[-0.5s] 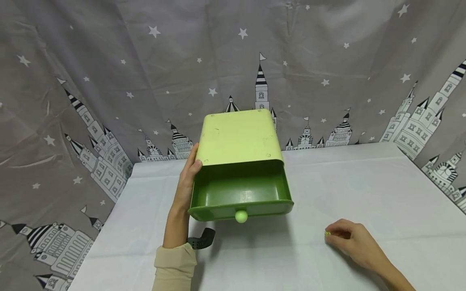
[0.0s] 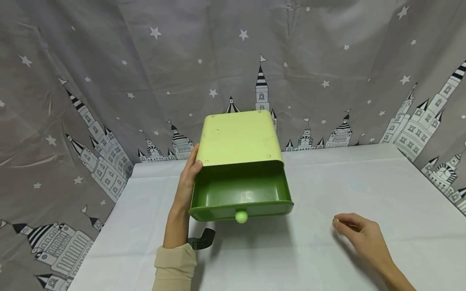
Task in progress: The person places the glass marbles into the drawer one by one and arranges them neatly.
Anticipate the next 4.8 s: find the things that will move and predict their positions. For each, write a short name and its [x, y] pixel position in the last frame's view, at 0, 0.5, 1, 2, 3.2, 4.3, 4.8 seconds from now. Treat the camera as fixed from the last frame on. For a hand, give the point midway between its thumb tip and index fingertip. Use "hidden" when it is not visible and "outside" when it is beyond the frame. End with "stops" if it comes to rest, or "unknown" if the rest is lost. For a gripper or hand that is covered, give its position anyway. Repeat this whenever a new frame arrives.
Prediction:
small yellow-green glass marble: [336, 221] [339, 214] [331, 204] [264, 182] hidden hidden hidden
green plastic drawer with round knob: [241, 196] [241, 196] [241, 196] [241, 196] [241, 197] [240, 176] [239, 172]
right hand: [324, 218] [326, 213] [319, 204] [254, 185] [253, 181] [253, 156] [250, 154]

